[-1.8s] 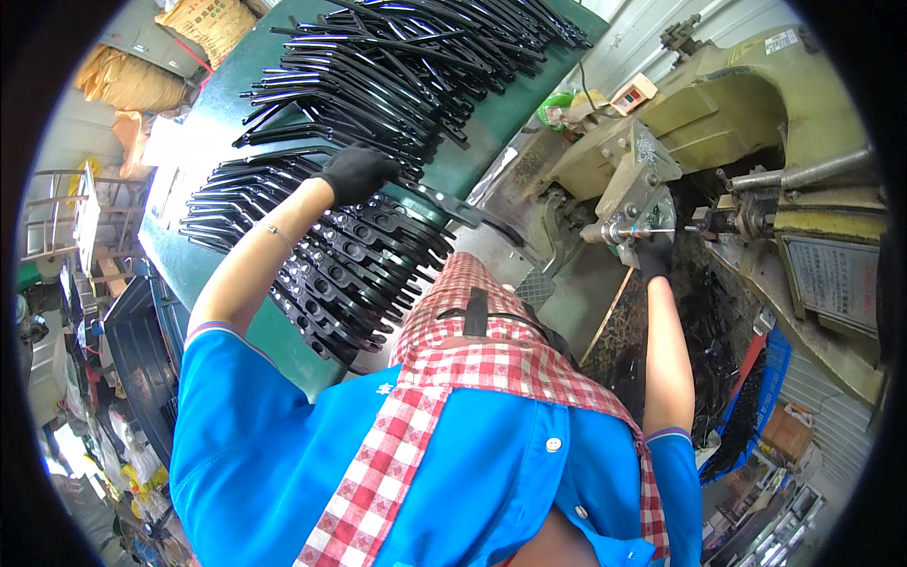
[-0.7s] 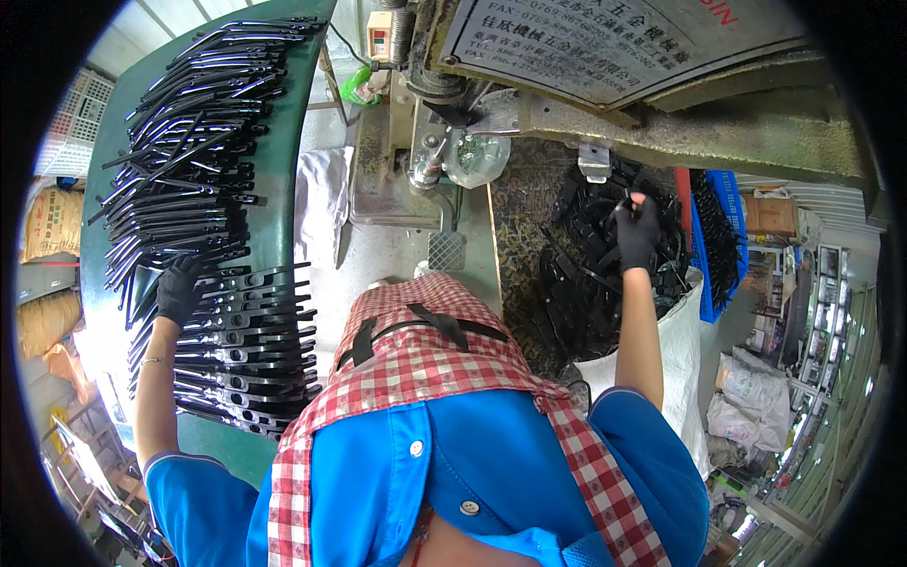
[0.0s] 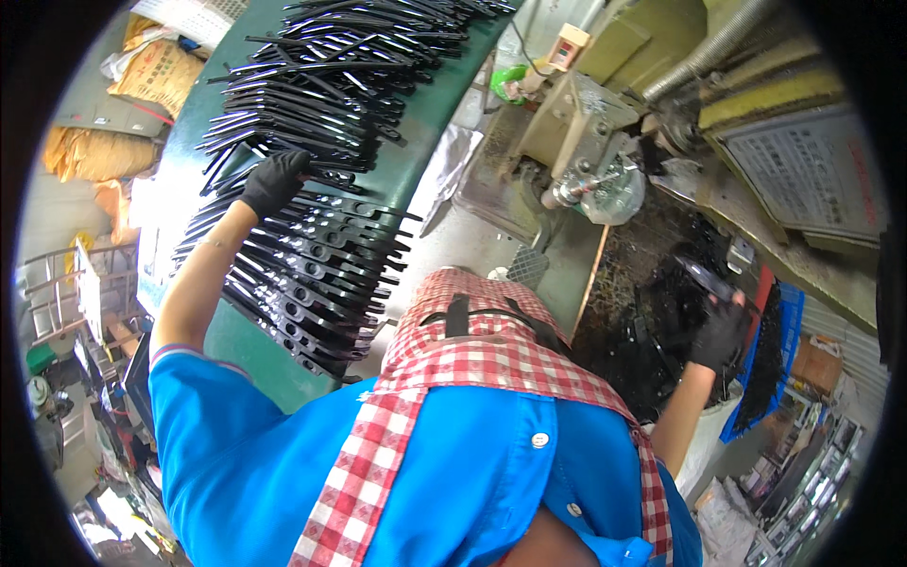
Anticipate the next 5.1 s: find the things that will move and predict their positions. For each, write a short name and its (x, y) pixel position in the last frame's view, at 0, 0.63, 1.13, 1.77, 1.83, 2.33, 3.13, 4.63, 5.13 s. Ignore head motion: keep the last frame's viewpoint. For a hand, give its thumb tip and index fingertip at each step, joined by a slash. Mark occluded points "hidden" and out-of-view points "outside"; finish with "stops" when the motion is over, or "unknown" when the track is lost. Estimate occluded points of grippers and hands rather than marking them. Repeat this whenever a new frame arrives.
bent black wiper rod: (283, 166) (456, 194) (435, 183) (448, 143) (452, 142) (486, 118) (482, 91) (271, 201) (300, 193)
black wiper arm head: (707, 279) (624, 242) (638, 253) (626, 249) (625, 248) (647, 207) (638, 201) (366, 218) (376, 220)
left hand: (307, 178)/(315, 159) (516, 232)/(525, 208) (514, 219)/(511, 200) (521, 201)/(505, 176) (525, 201)/(506, 175) (562, 169)/(543, 145) (556, 154)/(561, 139) (312, 195)/(315, 189) (312, 182)/(326, 169)
right hand: (740, 298)/(729, 291) (688, 255)/(670, 239) (693, 262)/(669, 251) (602, 272)/(624, 244) (603, 267)/(628, 241) (638, 230)/(656, 194) (619, 215)/(636, 203) (601, 190)/(609, 188) (637, 178)/(631, 176)

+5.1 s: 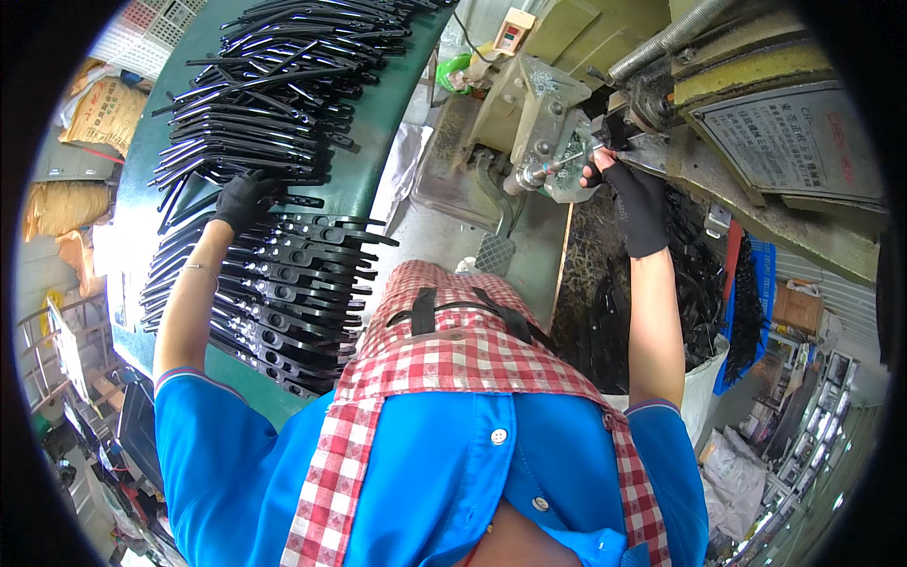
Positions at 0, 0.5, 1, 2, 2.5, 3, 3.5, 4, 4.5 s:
bent black wiper rod: (244, 187) (244, 191) (255, 159) (435, 157) (450, 149) (451, 107) (446, 99) (437, 89) (446, 95)
black wiper arm head: hidden hidden hidden (613, 224) (618, 189) (617, 174) (605, 172) (621, 175) (598, 177)
left hand: (267, 204)/(279, 188) (262, 206)/(267, 187) (272, 169)/(287, 148) (515, 198)/(494, 178) (519, 173)/(505, 155) (524, 148)/(509, 127) (531, 142)/(521, 124) (530, 139)/(519, 118) (513, 145)/(508, 127)
right hand: (599, 155)/(593, 153) (578, 147)/(575, 148) (627, 228)/(641, 238) (611, 221)/(604, 211) (616, 190)/(621, 180) (624, 173)/(609, 161) (616, 171)/(602, 157) (601, 191)/(630, 186) (578, 193)/(601, 177)

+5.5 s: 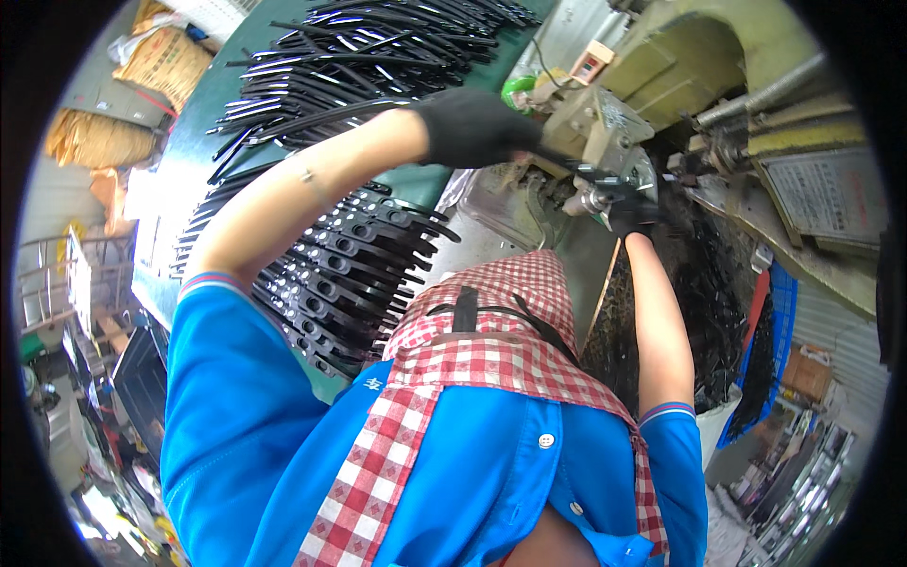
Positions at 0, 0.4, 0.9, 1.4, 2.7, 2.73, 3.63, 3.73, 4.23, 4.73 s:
bent black wiper rod: (432, 113) (280, 202) (321, 185) (321, 185) hidden hidden hidden hidden hidden hidden
black wiper arm head: (626, 191) (390, 224) (405, 222) stops
bent black wiper rod: hidden (287, 168) (303, 166) (300, 149) (499, 171) (499, 170) (521, 120) (523, 114) (516, 112) (525, 87)
black wiper arm head: hidden hidden hidden (718, 301) (649, 246) (645, 245) (650, 213) (647, 212) (656, 196) (648, 206)
left hand: (509, 156)/(517, 145) (315, 203)/(321, 192) (327, 183)/(325, 173) (290, 157)/(308, 142) (569, 206)/(541, 187) (568, 207)/(539, 187) (596, 168)/(575, 146) (596, 165)/(574, 146) (600, 164)/(585, 146) (609, 161)/(592, 139)
right hand: (607, 194)/(612, 193) (613, 197)/(621, 199) (648, 179)/(644, 174) (704, 306)/(714, 295) (688, 236)/(674, 231) (684, 232)/(669, 229) (686, 208)/(671, 211) (684, 208)/(670, 210) (681, 196)/(672, 208) (672, 203)/(661, 191)

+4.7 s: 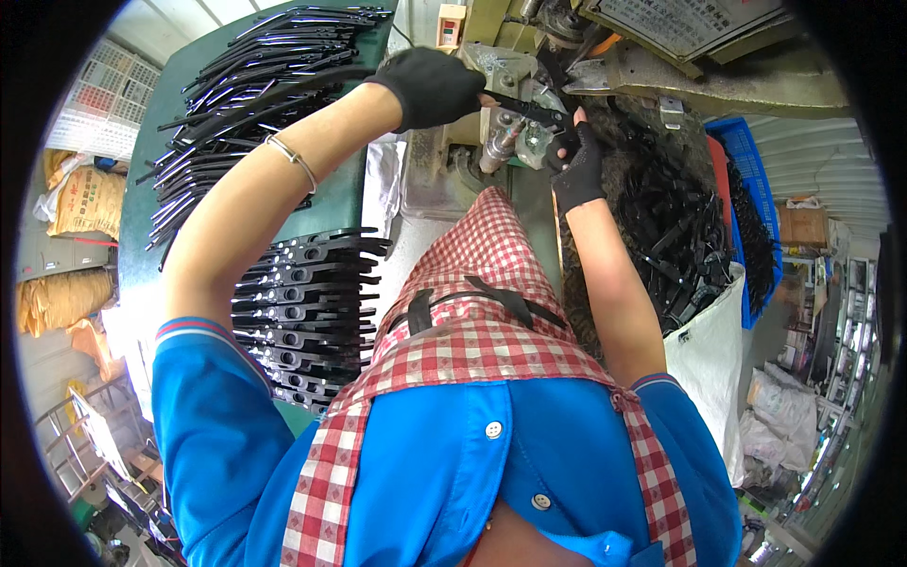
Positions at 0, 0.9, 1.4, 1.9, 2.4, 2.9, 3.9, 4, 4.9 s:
bent black wiper rod: (383, 77) (385, 98) (389, 95) (376, 101) (361, 112) (233, 305) (249, 264) stops
black wiper arm head: (567, 130) (571, 120) (564, 139) (558, 132) (559, 95) (337, 297) (332, 248) stops
bent black wiper rod: hidden hidden hidden hidden hidden hidden (229, 217) (227, 222) (283, 152)
left hand: (490, 104)/(469, 92) (481, 108)/(458, 99) (474, 118)/(458, 109) (446, 121)/(448, 105) (456, 113)/(468, 97) (250, 301)/(255, 293) (240, 228)/(245, 206) (236, 232)/(239, 210) (315, 159)/(323, 133)
right hand: (578, 115)/(563, 108) (559, 137)/(568, 111) (550, 159)/(568, 146) (549, 201)/(553, 186) (525, 142)/(526, 134) (529, 139)/(536, 137) (540, 108)/(537, 108) (532, 105)/(529, 103) (660, 174)/(674, 167)

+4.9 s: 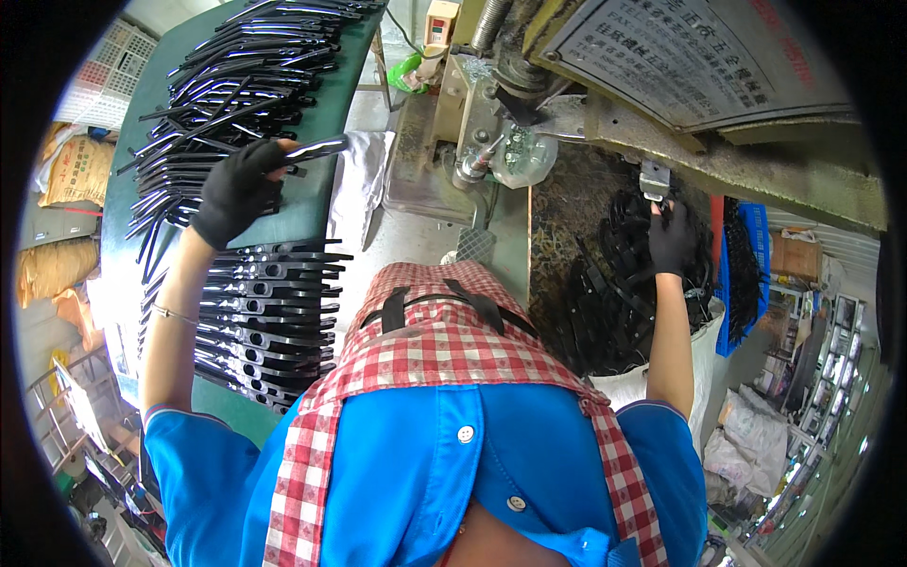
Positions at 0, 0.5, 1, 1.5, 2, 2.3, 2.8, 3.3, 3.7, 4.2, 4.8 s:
bent black wiper rod: (248, 164) (358, 187) (343, 190) (340, 181) (359, 141) (366, 109) (364, 104) (366, 98) (371, 102) (230, 222) (217, 262)
black wiper arm head: (665, 213) (551, 209) (540, 212) (546, 198) (563, 158) (563, 151) (550, 155) (548, 161) (551, 163) (370, 225) (299, 259)
left hand: (280, 172)/(289, 146) (445, 212)/(421, 195) (423, 213)/(403, 197) (419, 200)/(396, 181) (444, 159)/(427, 141) (453, 139)/(434, 118) (446, 142)/(439, 124) (433, 137)/(434, 122) (430, 137)/(438, 110) (266, 239)/(273, 223) (201, 244)/(197, 242)
right hand: (650, 208)/(667, 202) (519, 221)/(522, 198) (514, 229)/(524, 187) (534, 221)/(555, 186) (553, 183)/(562, 145) (546, 173)/(552, 146) (530, 181)/(553, 168) (498, 239)/(506, 231) (516, 162)/(518, 154) (514, 149)/(524, 150) (545, 130)/(544, 132)

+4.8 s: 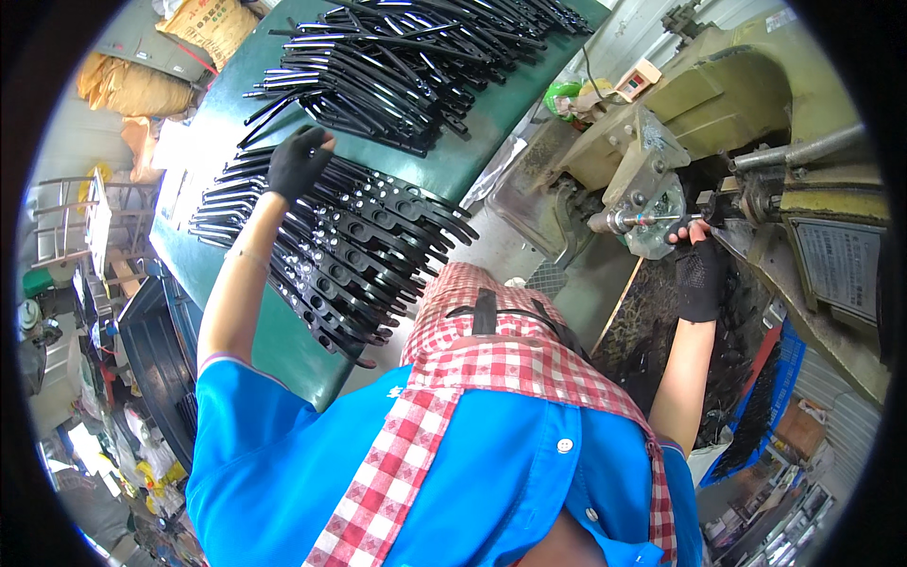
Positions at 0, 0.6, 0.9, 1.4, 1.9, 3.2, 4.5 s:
bent black wiper rod: hidden (390, 39) (387, 12) (516, 155) (520, 144) (552, 121) (518, 117)
black wiper arm head: hidden hidden hidden (663, 289) (659, 301) (681, 240) (691, 241)
left hand: (331, 143)/(326, 139) (397, 47)/(396, 37) (383, 22)/(402, 11) (561, 198)/(538, 171) (577, 227)/(556, 190) (616, 184)/(589, 161) (598, 180)/(615, 176)
right hand: (691, 223)/(688, 223) (662, 238)/(668, 234) (684, 346)/(698, 344) (664, 300)/(671, 275) (627, 306)/(646, 292) (659, 239)/(675, 224) (644, 220)/(649, 218)

